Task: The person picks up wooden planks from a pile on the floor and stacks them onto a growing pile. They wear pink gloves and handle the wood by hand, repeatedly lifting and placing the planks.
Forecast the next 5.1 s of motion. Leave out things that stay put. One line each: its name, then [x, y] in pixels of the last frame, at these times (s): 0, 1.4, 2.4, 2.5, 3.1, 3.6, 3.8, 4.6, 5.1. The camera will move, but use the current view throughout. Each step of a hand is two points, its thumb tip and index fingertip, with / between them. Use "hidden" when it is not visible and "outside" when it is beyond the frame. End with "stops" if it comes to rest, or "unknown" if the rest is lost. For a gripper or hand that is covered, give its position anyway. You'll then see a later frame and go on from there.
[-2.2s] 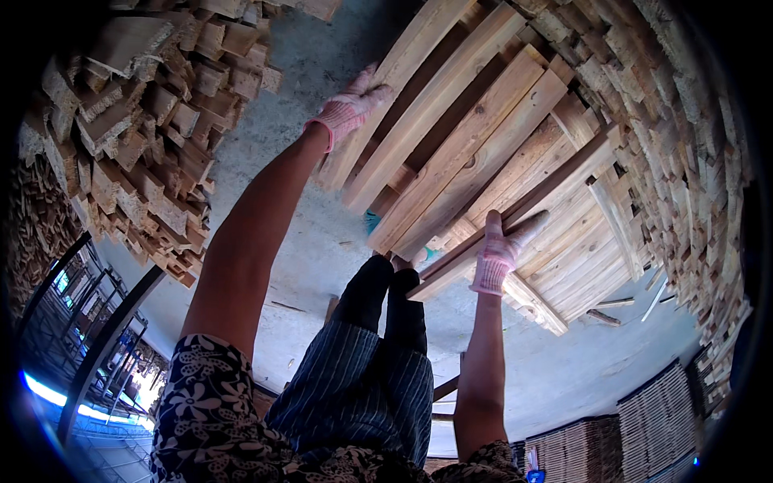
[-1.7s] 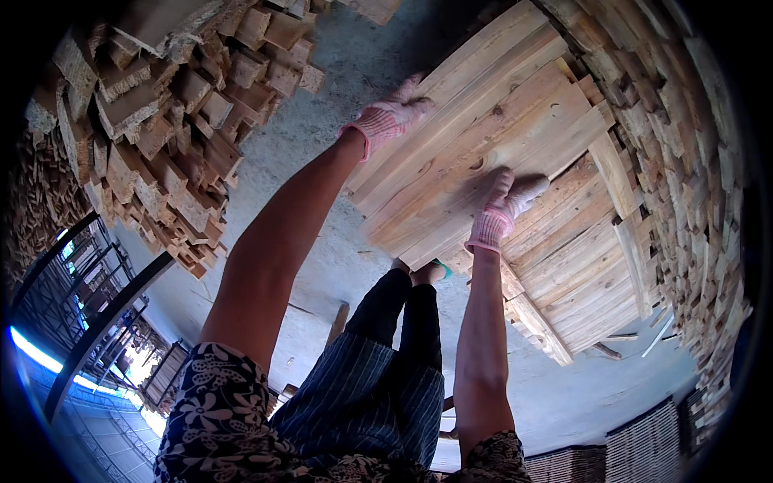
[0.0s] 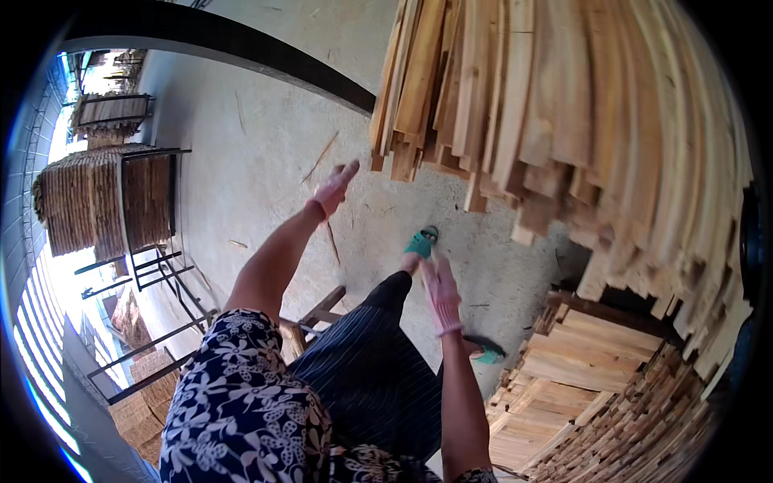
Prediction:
bundle of wooden planks: [411, 85] [403, 151] [405, 361] [413, 363] [488, 455] [511, 467] [518, 451] [524, 451] [524, 439]
whitish wooden plank: hidden hidden hidden hidden hidden hidden [525, 441] [564, 389] [576, 399]
yellowish wooden plank: hidden hidden hidden hidden [503, 470] [516, 481] [526, 456] [527, 463] [537, 429]
left hand: [354, 166]/[348, 172] [374, 124]/[400, 137] [385, 362]/[392, 332] [392, 369]/[400, 355] [458, 439]/[472, 405] [502, 462]/[514, 440] [504, 444]/[511, 422] [533, 389]/[556, 366] [569, 358]/[585, 332]
right hand: [429, 264]/[439, 249] [421, 160]/[423, 158] [436, 356]/[432, 340] [442, 379]/[437, 363] [472, 475]/[470, 445] [499, 474]/[502, 460] [497, 444]/[493, 440] [523, 442]/[518, 458] [532, 414]/[542, 424]

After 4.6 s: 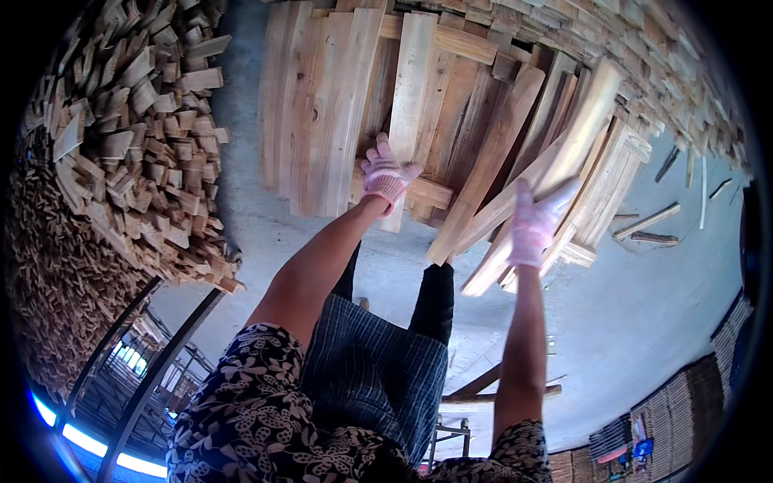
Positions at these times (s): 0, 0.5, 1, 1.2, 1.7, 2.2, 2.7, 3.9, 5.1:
bundle of wooden planks: [537, 175] [521, 171] [553, 173] [553, 173] [553, 173] [554, 180] [557, 179] [563, 166] [561, 172]
whitish wooden plank: [408, 115] [376, 113] stops
yellowish wooden plank: [556, 175] [481, 153] [396, 107] [400, 116] [393, 124] stops
reddish wooden plank: hidden hidden hidden hidden hidden hidden hidden [471, 148] [443, 142]
left hand: [417, 165]/[379, 136] [332, 141]/[313, 120] [339, 150]/[317, 122] [326, 140]/[313, 122] [273, 109]/[261, 99] [539, 188]/[506, 163] [402, 184]/[372, 172] [266, 115]/[248, 104] [561, 193]/[537, 165]
right hand: [517, 178]/[573, 178] [481, 153]/[506, 128] [396, 115]/[412, 91] [402, 125]/[418, 99] [512, 179]/[557, 178] [577, 187]/[605, 180] [541, 205]/[571, 179] [491, 114]/[509, 115] [562, 209]/[575, 199]

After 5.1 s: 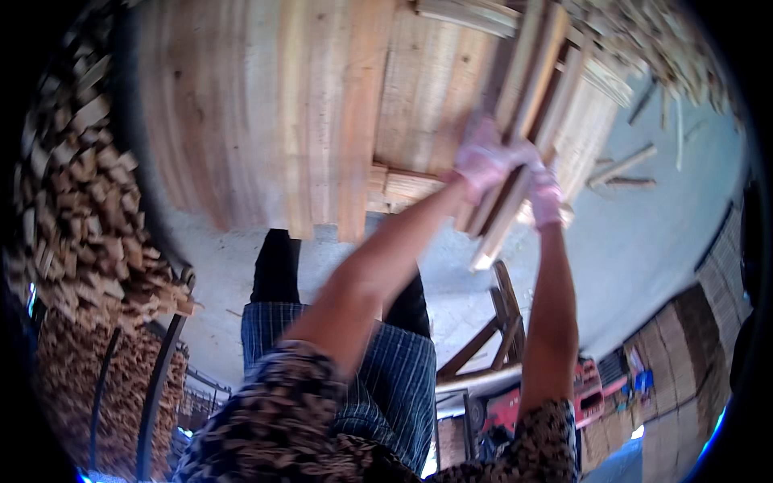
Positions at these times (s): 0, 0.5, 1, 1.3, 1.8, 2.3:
bundle of wooden planks: [525, 127] [537, 168] hidden hidden hidden hidden
tan wooden plank: [507, 109] [333, 134] [261, 101] [238, 106] [261, 109] [265, 113]
golden wooden plank: hidden [540, 166] [427, 106] [429, 110] [415, 84] [403, 98]
left hand: [529, 154]/[494, 120] [354, 165]/[333, 147] [284, 128]/[246, 114] [261, 146]/[221, 119] [282, 135]/[245, 99] [290, 125]/[252, 97]
right hand: [529, 168]/[543, 154] [533, 168]/[542, 155] [392, 120]/[443, 98] [400, 135]/[440, 102] [383, 117]/[411, 88] [499, 176]/[533, 155]

